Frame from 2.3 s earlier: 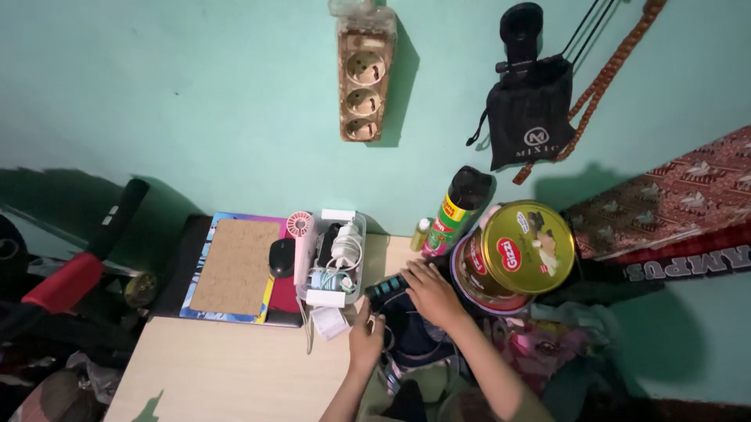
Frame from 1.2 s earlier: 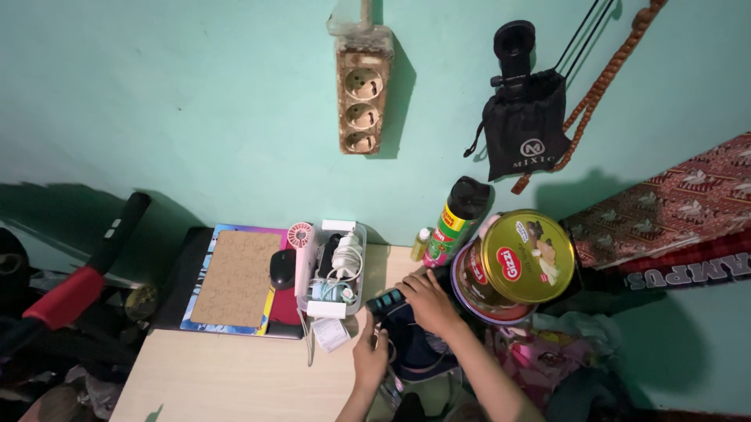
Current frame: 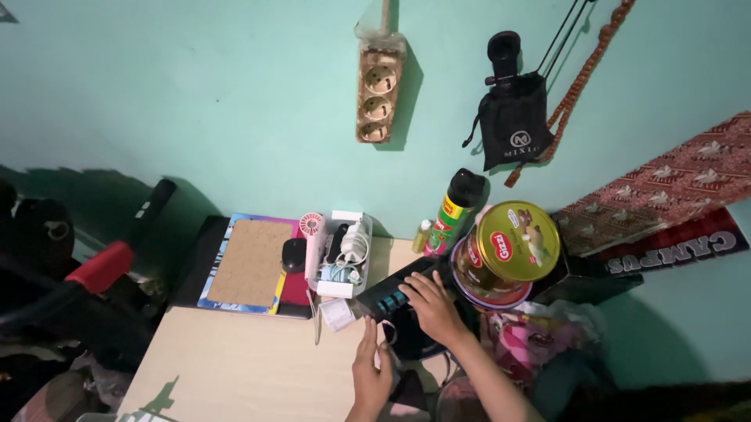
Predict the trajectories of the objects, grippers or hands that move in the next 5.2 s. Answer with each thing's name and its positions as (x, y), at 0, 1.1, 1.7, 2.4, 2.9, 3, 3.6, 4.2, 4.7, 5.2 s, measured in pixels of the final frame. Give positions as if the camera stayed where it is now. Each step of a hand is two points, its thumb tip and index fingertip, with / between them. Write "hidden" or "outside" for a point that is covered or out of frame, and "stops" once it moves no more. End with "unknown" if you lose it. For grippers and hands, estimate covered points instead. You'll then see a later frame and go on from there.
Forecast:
black knife sharpener with teal slots: (397, 292) (372, 360) (374, 396) (338, 394) (318, 390) (317, 389) (315, 391) stops
pink and dark cloth: hidden (398, 392) (398, 392) (398, 392) (398, 392) (398, 392) (383, 397) (388, 392) (381, 364) (380, 340)
left hand: (382, 345)/(373, 320) (344, 395)/(320, 366) outside/(335, 392) (321, 418)/(299, 383) (307, 413)/(287, 382) (305, 410)/(288, 379) (303, 412)/(291, 376) stops
right hand: (414, 298)/(401, 287) (403, 371)/(402, 346) (406, 401)/(408, 373) (384, 384)/(382, 360) (390, 384)/(396, 366) (390, 387)/(397, 367) (353, 407)/(381, 380) (373, 406)/(399, 376) (370, 392)/(366, 375) (339, 394)/(329, 373)

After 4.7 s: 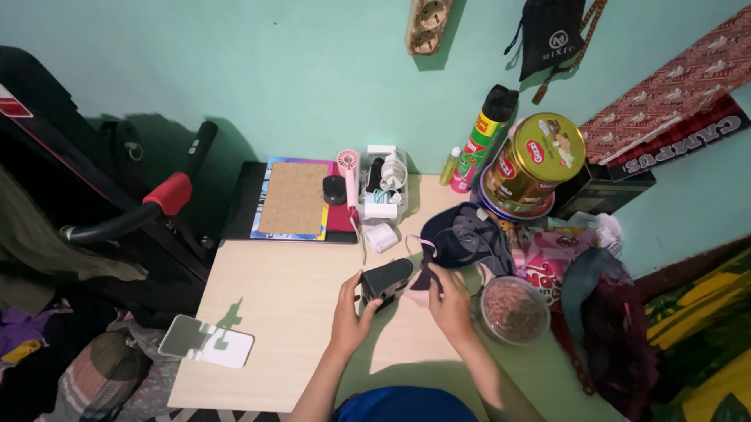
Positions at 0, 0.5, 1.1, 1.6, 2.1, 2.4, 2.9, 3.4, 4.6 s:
pink and dark cloth: (421, 285) (419, 263) (422, 269) (419, 274) (426, 271) (421, 269) (426, 287) (422, 266) (428, 272)
right hand: (435, 279)/(430, 265) (410, 279)/(399, 262) (395, 289)/(384, 267) (390, 302)/(375, 279) (409, 291)/(397, 270) (391, 294)/(381, 270) (394, 315)/(373, 292) (408, 289)/(394, 267) (406, 296)/(391, 276)

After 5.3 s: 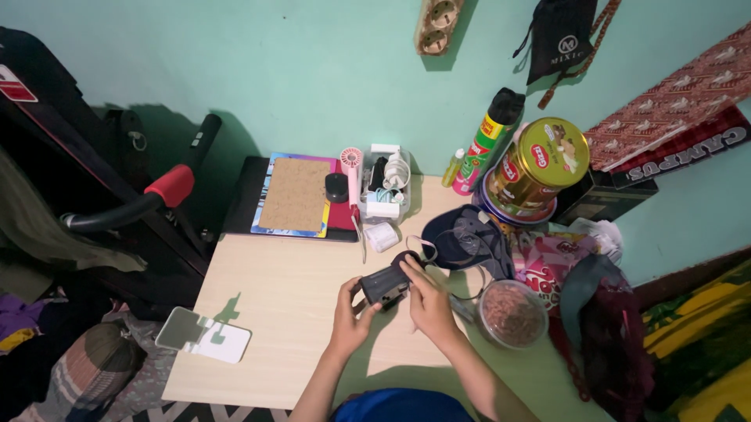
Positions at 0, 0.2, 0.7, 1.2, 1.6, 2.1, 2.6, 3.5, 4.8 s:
black knife sharpener with teal slots: (385, 284) (381, 285) (367, 294) (378, 294) stops
pink and dark cloth: (419, 266) (416, 268) (397, 281) (395, 285) (400, 285) (417, 278) (408, 304) (413, 302) (404, 285)
left hand: (378, 304)/(362, 279) (373, 306)/(356, 275) (352, 318)/(350, 284) (363, 322)/(352, 296) (365, 322)/(351, 299) (361, 322)/(349, 298) (362, 314)/(351, 291) stops
right hand: (416, 285)/(402, 261) (414, 285)/(398, 261) (396, 298)/(385, 271) (394, 305)/(377, 285) (401, 306)/(385, 285) (415, 301)/(399, 276) (381, 315)/(365, 294) (386, 316)/(367, 295) (401, 306)/(385, 283)

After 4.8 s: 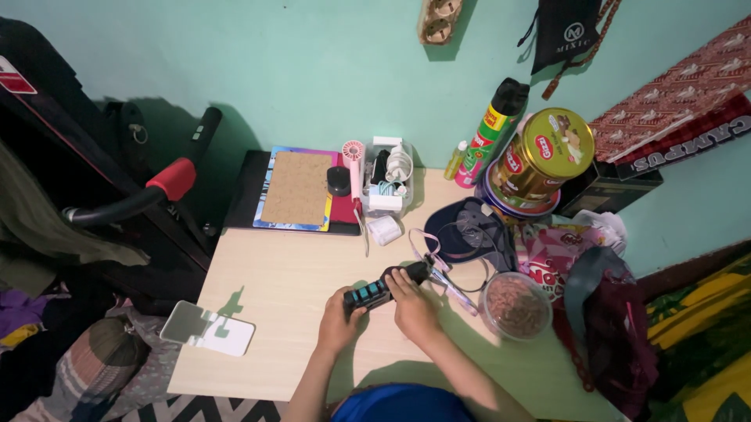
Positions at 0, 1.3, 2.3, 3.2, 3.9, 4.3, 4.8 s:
pink and dark cloth: (406, 278) (406, 274) (429, 275) (426, 270) (424, 298) (422, 290) (424, 303)
left hand: (363, 307)/(353, 290) (363, 308)/(351, 286) (359, 295)/(342, 279) (353, 290)/(337, 275) (354, 290)/(337, 273) (353, 288)/(337, 273) (347, 288)/(336, 272)
right hand: (403, 299)/(387, 276) (400, 294)/(384, 274) (415, 287)/(405, 262) (409, 281)/(400, 256) (387, 307)/(374, 281) (387, 297)/(374, 270) (390, 310)/(376, 285)

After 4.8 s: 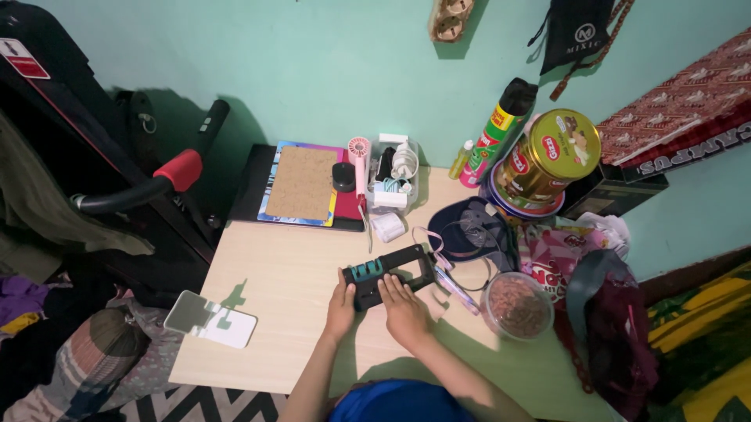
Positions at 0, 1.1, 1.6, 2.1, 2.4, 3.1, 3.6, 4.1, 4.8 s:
pink and dark cloth: (427, 300) (428, 299) (412, 301) (420, 304) (428, 303) (410, 306) (427, 301) (423, 299) (420, 303)
right hand: (392, 307)/(379, 281) (388, 303)/(377, 277) (378, 311)/(358, 288) (390, 321)/(366, 298) (398, 311)/(376, 288) (377, 318)/(355, 297) (400, 318)/(376, 295) (385, 309)/(371, 286) (394, 321)/(366, 298)

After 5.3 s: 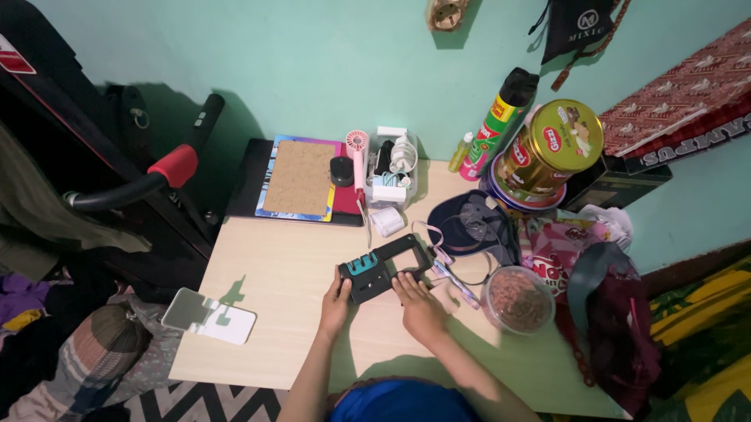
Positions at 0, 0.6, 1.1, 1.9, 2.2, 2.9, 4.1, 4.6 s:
pink and dark cloth: (432, 284) (425, 300) (434, 284) (433, 284) (426, 293) (423, 284) (439, 289) (439, 294)
right hand: (415, 304)/(393, 281) (398, 320)/(371, 295) (408, 303)/(395, 279) (409, 304)/(395, 279) (395, 304)/(380, 279) (389, 291)/(374, 267) (409, 302)/(396, 278) (410, 306)/(391, 283)

